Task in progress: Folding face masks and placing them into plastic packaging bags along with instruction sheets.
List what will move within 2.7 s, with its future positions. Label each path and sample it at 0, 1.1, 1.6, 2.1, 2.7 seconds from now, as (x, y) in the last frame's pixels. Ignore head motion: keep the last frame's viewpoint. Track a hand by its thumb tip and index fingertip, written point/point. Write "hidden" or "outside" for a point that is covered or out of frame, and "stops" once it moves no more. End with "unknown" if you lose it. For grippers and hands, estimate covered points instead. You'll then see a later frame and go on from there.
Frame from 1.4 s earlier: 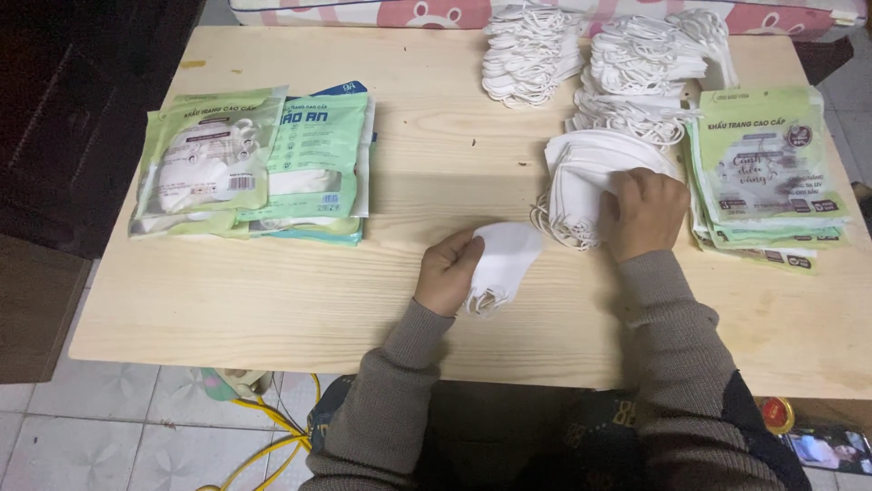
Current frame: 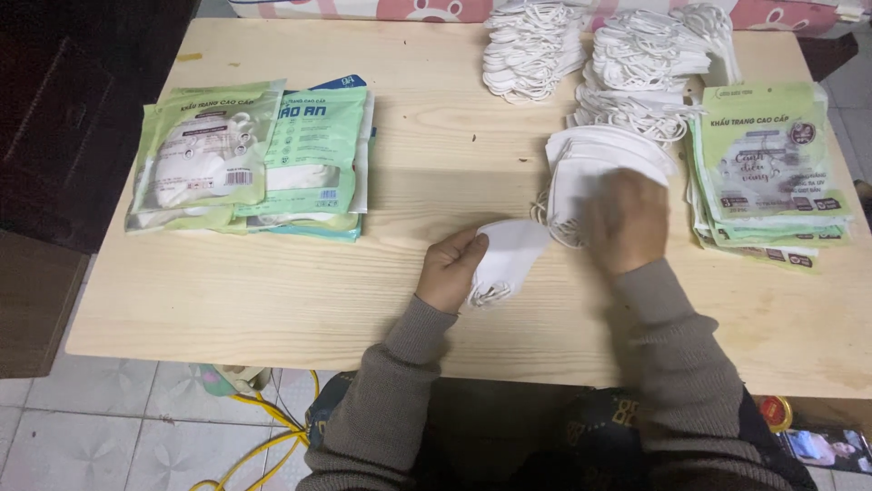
small stack of white face masks: (507, 259) (501, 256) (503, 257) (488, 246) (486, 261)
bunch of white face masks: (578, 195) (582, 204) (580, 209) (569, 235) (527, 261)
right hand: (589, 195)/(600, 179) (614, 198)/(617, 181) (606, 203)/(616, 194) (596, 212)/(604, 184) (539, 234)/(540, 221)

